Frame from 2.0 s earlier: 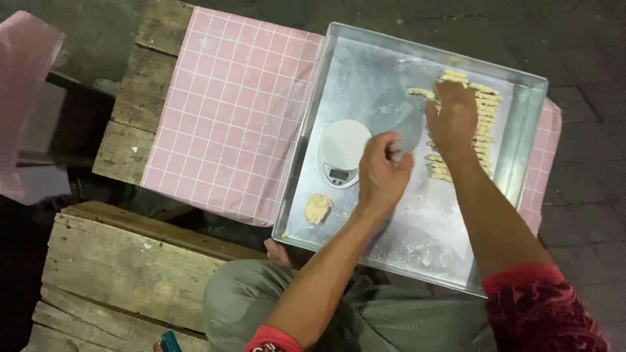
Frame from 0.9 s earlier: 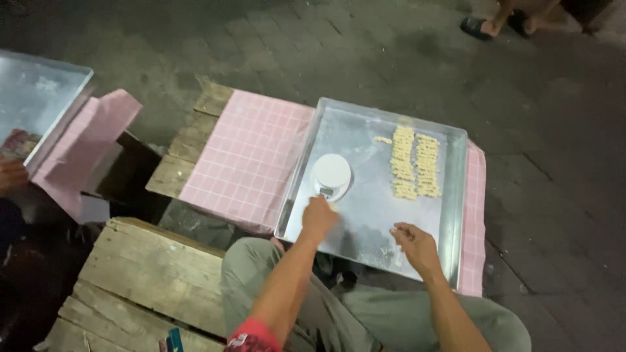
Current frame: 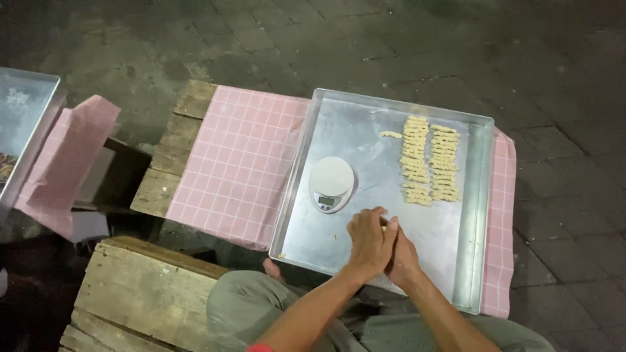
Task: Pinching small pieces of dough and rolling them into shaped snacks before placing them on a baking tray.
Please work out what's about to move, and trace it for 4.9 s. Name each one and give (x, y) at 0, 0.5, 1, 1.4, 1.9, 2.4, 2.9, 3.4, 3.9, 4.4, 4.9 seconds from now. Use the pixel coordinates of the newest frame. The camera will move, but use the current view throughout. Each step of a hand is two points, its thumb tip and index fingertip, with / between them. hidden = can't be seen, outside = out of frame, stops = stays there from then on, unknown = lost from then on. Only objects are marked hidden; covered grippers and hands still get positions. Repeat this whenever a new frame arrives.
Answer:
large dough ball: (384, 228) (400, 218) (384, 213) (405, 234) (419, 234) (371, 215) (410, 224) (387, 218) (407, 221) (409, 221) (400, 223)
left hand: (397, 221)/(387, 213) (400, 223)/(391, 210) (377, 204)/(372, 209) (395, 217)/(395, 238) (408, 224)/(388, 224) (385, 213)/(380, 216) (408, 218)/(385, 196) (395, 221)/(376, 207) (334, 246)/(336, 245) (348, 229)/(348, 234) (359, 226)/(359, 226)
right hand: (397, 221)/(376, 221) (403, 212)/(385, 208) (373, 229)/(382, 207) (418, 209)/(386, 207) (446, 215)/(417, 226) (424, 211)/(395, 214) (422, 206)/(408, 229) (409, 213)/(403, 202) (410, 210)/(407, 208) (410, 210)/(408, 209) (406, 216)/(395, 211)

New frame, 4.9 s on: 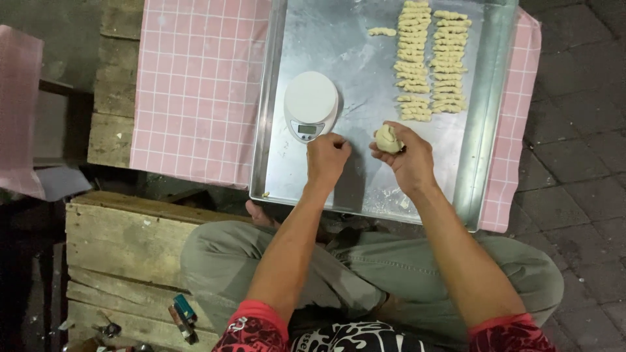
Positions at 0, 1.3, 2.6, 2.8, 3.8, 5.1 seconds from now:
large dough ball: (387, 140) (379, 134) (382, 144) (405, 158) hidden (368, 137)
left hand: (344, 145)/(345, 146) (382, 141)/(373, 128) (399, 140)/(392, 131) (410, 159)/(406, 126) (429, 166)/(403, 119) (382, 127)/(375, 121)
right hand: (400, 128)/(387, 123) (386, 139)/(384, 122) (429, 129)/(431, 111) (427, 117)/(391, 121) (411, 122)/(394, 140) (384, 136)/(388, 128)

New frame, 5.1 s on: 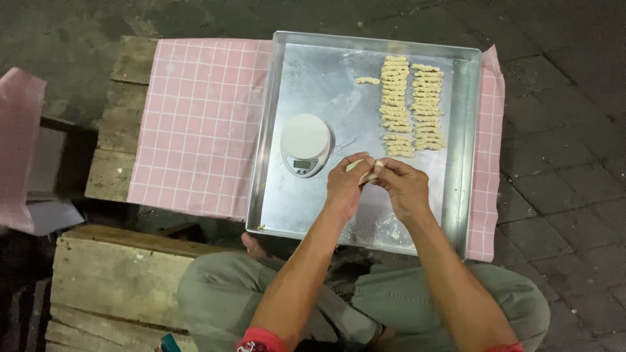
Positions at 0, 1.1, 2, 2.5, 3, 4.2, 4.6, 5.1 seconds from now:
large dough ball: (360, 170) (308, 208) stops
small dough piece: hidden (369, 198) (313, 149) (319, 150) (366, 160) (389, 175) (386, 182) (385, 177)
left hand: (373, 161)/(366, 155) (364, 205)/(362, 186) (311, 160)/(307, 139) (316, 156)/(316, 149) (363, 167)/(365, 152) (384, 182)/(381, 171) (383, 186)/(383, 169) (375, 177)/(377, 174)
right hand: (375, 169)/(378, 162) (374, 196)/(377, 193) (357, 307)/(397, 314) (432, 318)/(428, 334) (385, 221)/(395, 209) (396, 177)/(397, 175) (397, 180)/(395, 183) (392, 181)/(394, 174)

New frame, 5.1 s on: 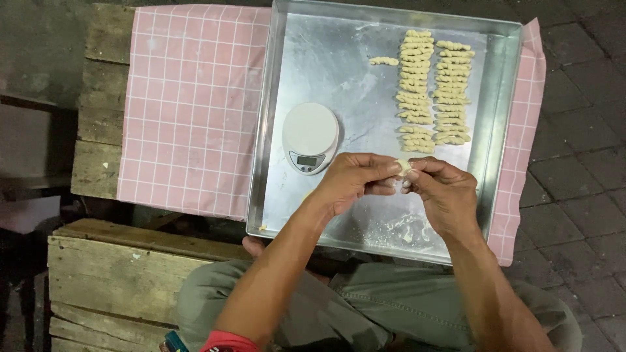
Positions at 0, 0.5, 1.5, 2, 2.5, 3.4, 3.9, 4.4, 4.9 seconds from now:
small dough piece: (403, 167) (400, 163) (401, 164) hidden hidden (391, 170) (404, 157) (403, 154) (395, 162)
left hand: (392, 169)/(393, 164) (392, 167)/(393, 158) (392, 163)/(390, 156) (399, 159)/(399, 169) (399, 164)/(401, 158) (394, 177)/(383, 146) (386, 158)/(372, 144) (384, 139)/(385, 144) (378, 136)/(383, 145)
right hand: (411, 172)/(413, 163) (402, 170)/(407, 158) (406, 169)/(410, 158) (397, 171)/(408, 159) (394, 173)/(402, 160) (386, 177)/(388, 158) (394, 163)/(397, 150) (401, 156)/(398, 141) (386, 165)/(392, 150)

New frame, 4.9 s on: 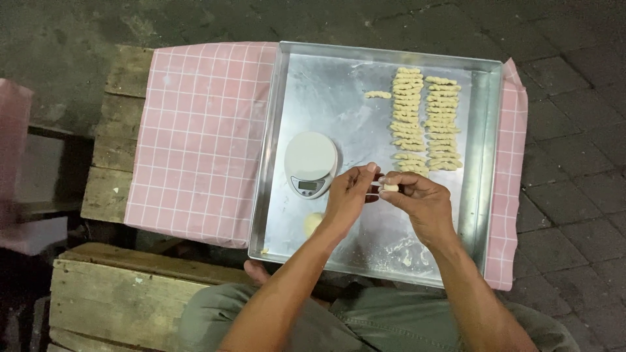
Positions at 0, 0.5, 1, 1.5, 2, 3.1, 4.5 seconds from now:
small dough piece: (390, 188) (396, 181) hidden hidden hidden (354, 199) hidden
left hand: (373, 164)/(379, 172) (366, 161)/(373, 171) (342, 161)/(375, 161) (364, 186)/(396, 179) (343, 203)/(365, 179) (356, 205)/(357, 198) (384, 143)/(355, 113)
right hand: (382, 191)/(387, 177) (391, 186)/(391, 171) (355, 215)/(351, 177) (365, 261)/(363, 204) (345, 260)/(341, 196) (475, 163)/(514, 162) (467, 170)/(498, 163)

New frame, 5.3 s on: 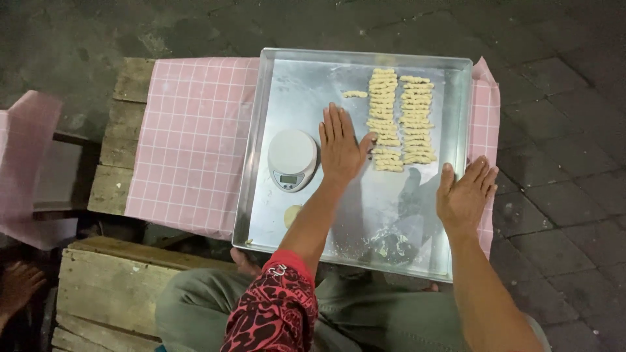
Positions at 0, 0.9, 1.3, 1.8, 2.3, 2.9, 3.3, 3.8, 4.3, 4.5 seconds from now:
left hand: (376, 138)/(342, 112) (388, 199)/(354, 171) (374, 156)/(343, 134) (374, 150)/(347, 124) (375, 164)/(349, 138) (340, 183)/(339, 177) (353, 186)/(355, 182) (346, 169)/(346, 173) (348, 166)/(348, 164) (349, 165)/(349, 162)
right hand: (447, 166)/(479, 160) (444, 166)/(477, 162) (445, 165)/(475, 161) (443, 166)/(473, 161) (444, 166)/(471, 162) (379, 185)/(379, 180) (362, 175)/(366, 178) (362, 171)/(364, 167) (360, 174)/(366, 170) (355, 175)/(361, 169)

